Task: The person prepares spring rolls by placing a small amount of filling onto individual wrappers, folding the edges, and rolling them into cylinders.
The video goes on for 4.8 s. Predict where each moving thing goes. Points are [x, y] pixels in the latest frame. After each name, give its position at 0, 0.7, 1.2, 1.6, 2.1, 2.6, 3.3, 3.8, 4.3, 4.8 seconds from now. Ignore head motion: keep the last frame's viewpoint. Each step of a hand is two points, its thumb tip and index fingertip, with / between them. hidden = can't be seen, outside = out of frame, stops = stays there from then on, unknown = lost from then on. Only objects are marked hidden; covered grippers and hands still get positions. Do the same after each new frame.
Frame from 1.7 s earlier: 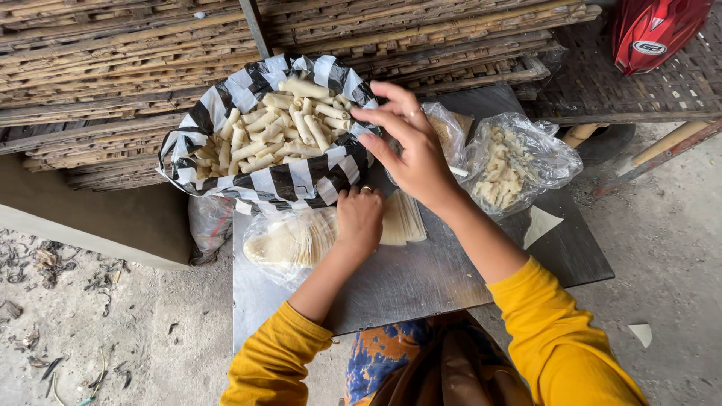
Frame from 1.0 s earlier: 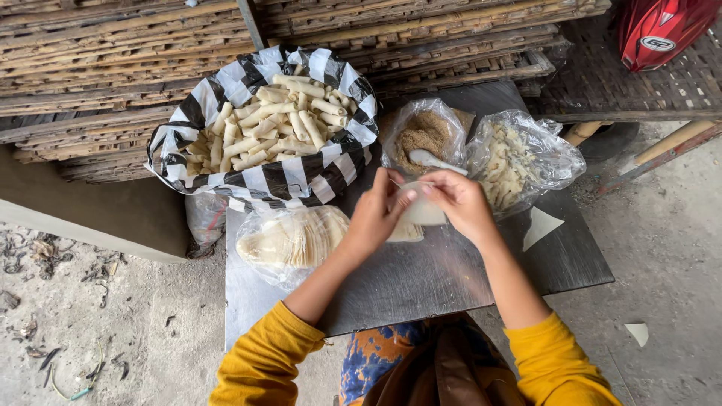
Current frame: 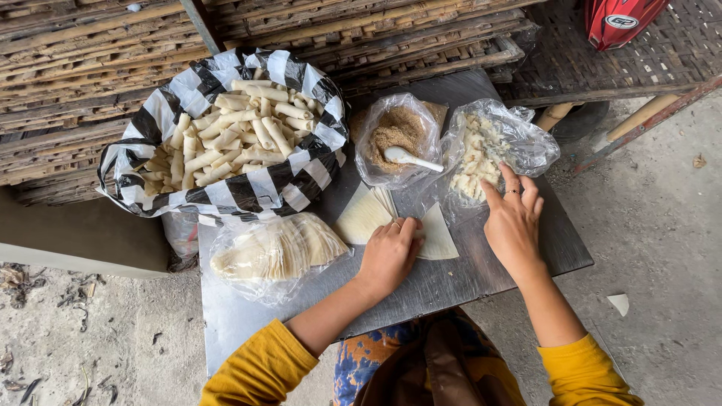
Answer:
white plastic spoon: [410, 159] [410, 159] [410, 159] [410, 159] [410, 159] [410, 159] [400, 163] [408, 149] [448, 218] [443, 246]
right hand: [499, 212]/[484, 188] [466, 226]/[443, 211] [461, 230]/[434, 211] [472, 229]/[441, 213] [464, 224]/[437, 208] [464, 237]/[431, 222] [434, 173]/[428, 160] [440, 155]/[435, 149] [491, 228]/[482, 219] [485, 271]/[478, 258]

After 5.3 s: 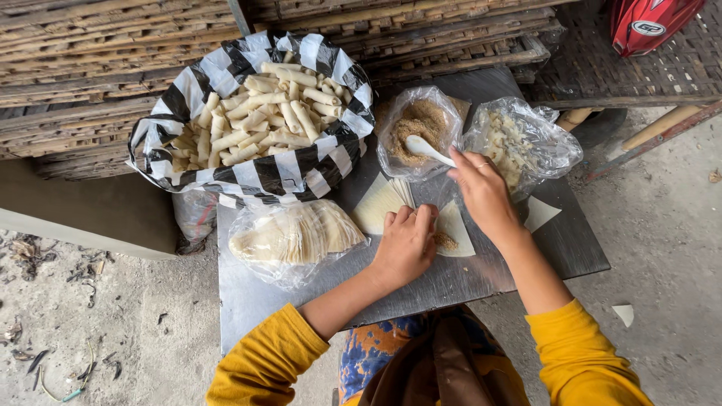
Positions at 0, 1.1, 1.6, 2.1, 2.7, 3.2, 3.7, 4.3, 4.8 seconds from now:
triangular spring roll wrapper: [451, 235] [445, 223] [445, 223] [446, 223] [445, 230] [441, 211] [449, 214] hidden hidden
triangular spring roll wrapper: hidden hidden hidden hidden hidden hidden hidden [379, 207] [393, 204]
left hand: [428, 243]/[433, 216] [434, 228]/[433, 224] [436, 235]/[433, 224] [438, 225]/[432, 221] [436, 233]/[431, 229] [424, 211]/[423, 196] [415, 209]/[410, 192] [468, 295]/[450, 283] [469, 292]/[449, 281]
right hand: [456, 171]/[456, 148] [449, 232]/[451, 211] [451, 239]/[456, 230] [451, 228]/[461, 222] [452, 237]/[459, 230] [467, 222]/[452, 190] [460, 223]/[457, 204] [375, 205]/[375, 196] [408, 200]/[406, 196]

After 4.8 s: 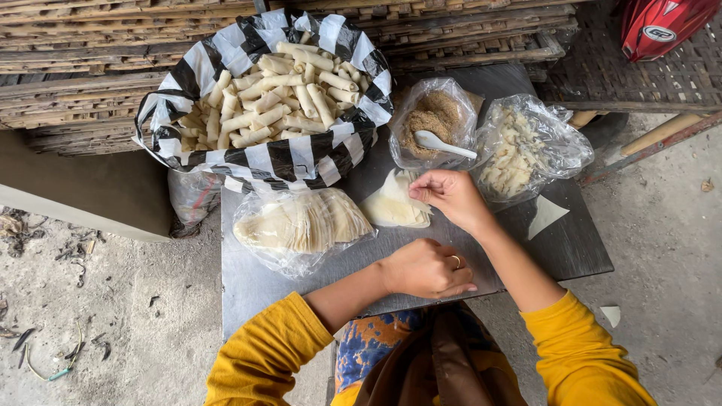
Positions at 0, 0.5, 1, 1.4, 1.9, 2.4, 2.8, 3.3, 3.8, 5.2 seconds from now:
triangular spring roll wrapper: [398, 197] [482, 166] [466, 215] stops
small triangular wrapper piece: [546, 214] [546, 214] [546, 214] [536, 216] [449, 223] [454, 226] [455, 226] [456, 228] [467, 225] hidden
left hand: [472, 290]/[452, 277] [446, 223]/[439, 220] [448, 234]/[449, 207] [441, 229]/[431, 213] [429, 222]/[426, 212] [435, 224]/[428, 214] [432, 225]/[425, 213] [438, 223]/[433, 215] [439, 235]/[434, 213] [440, 230]/[438, 223]
right hand: [413, 194]/[411, 190] [498, 186]/[499, 181] [510, 210]/[510, 199] [549, 202]/[556, 199] [460, 225]/[468, 213] [463, 232]/[474, 221] [470, 232]/[480, 221] [473, 236]/[470, 225] [501, 208]/[496, 199] [491, 205]/[467, 188]

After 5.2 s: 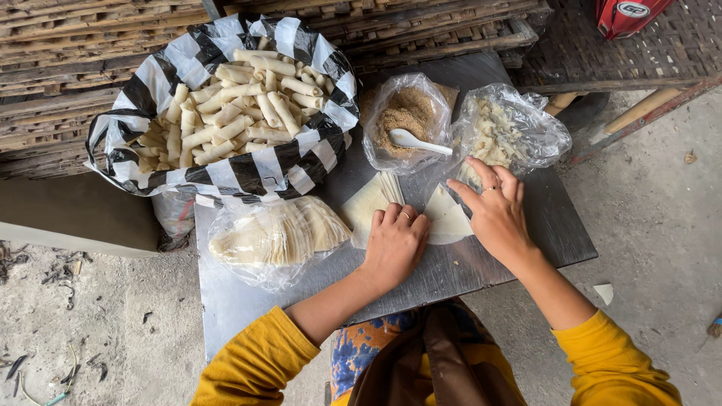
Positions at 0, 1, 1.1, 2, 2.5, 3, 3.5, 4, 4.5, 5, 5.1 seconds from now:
white plastic spoon: [416, 142] [416, 142] [416, 142] [416, 142] [429, 135] [424, 137] [466, 210] [464, 228] [448, 129] [438, 133] [438, 133]
left hand: [426, 232]/[423, 225] [425, 234]/[422, 229] [425, 234]/[423, 228] [425, 233]/[423, 228] [416, 229]/[412, 222] [414, 233]/[414, 222] [409, 235]/[410, 220] [411, 233]/[409, 221] [416, 231]/[408, 222] stops
right hand: [476, 203]/[451, 187] [475, 214]/[440, 198] [482, 209]/[450, 192] [479, 182]/[470, 180] [452, 143]/[450, 136] [459, 137]/[451, 131] [506, 215]/[499, 208] [507, 242]/[500, 238] [485, 146]/[473, 132] [479, 199]/[481, 190] [478, 216]/[481, 211]

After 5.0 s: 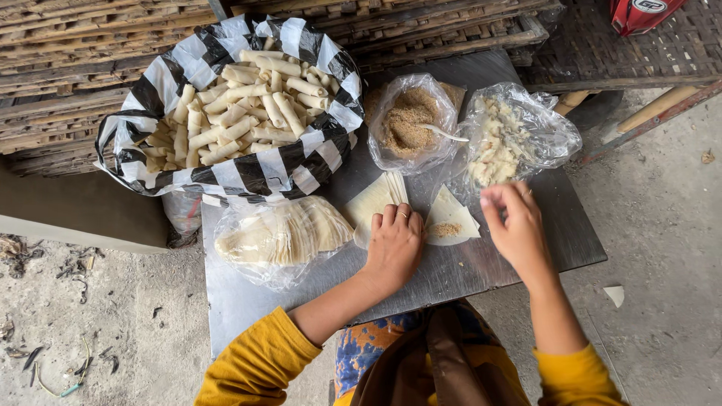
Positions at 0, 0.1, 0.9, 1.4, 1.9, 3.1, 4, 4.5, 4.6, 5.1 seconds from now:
triangular spring roll wrapper: [450, 220] [450, 220] [446, 217] [444, 213] [448, 217] [445, 232] [445, 210] [324, 86] hidden hidden
left hand: [422, 234]/[415, 223] [422, 231]/[417, 223] [434, 243]/[439, 231] [441, 230]/[435, 223] [439, 230]/[438, 223] [436, 240]/[432, 235] [420, 220]/[422, 202] [453, 263]/[443, 254] [456, 277]/[444, 266] [459, 291]/[444, 279]
right hand: [483, 199]/[485, 190] [481, 216]/[484, 211] [459, 237]/[456, 227] [449, 225]/[455, 211] [456, 230]/[453, 222] [452, 241]/[452, 234] [458, 217]/[458, 201] [379, 147]/[386, 126] [352, 164]/[353, 149] [368, 230]/[367, 216]

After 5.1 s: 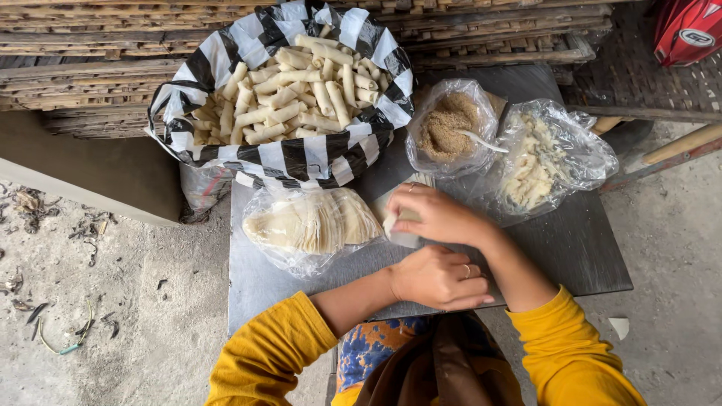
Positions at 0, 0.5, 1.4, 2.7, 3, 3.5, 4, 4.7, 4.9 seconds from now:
triangular spring roll wrapper: [400, 220] [492, 248] [484, 234] stops
left hand: [485, 301]/[470, 287] [471, 232]/[460, 208] [464, 237]/[460, 220] [462, 237]/[461, 222] [463, 236]/[462, 221] [461, 236]/[462, 222] [459, 236]/[468, 221] [463, 239]/[467, 224] [465, 241]/[470, 225]
right hand: [396, 229]/[397, 214] [488, 239]/[476, 219] [534, 204]/[512, 182] [518, 226]/[493, 211] [515, 228]/[486, 203] [511, 237]/[482, 211] [512, 248]/[478, 226] [511, 160]/[515, 141] [489, 148]/[494, 132]

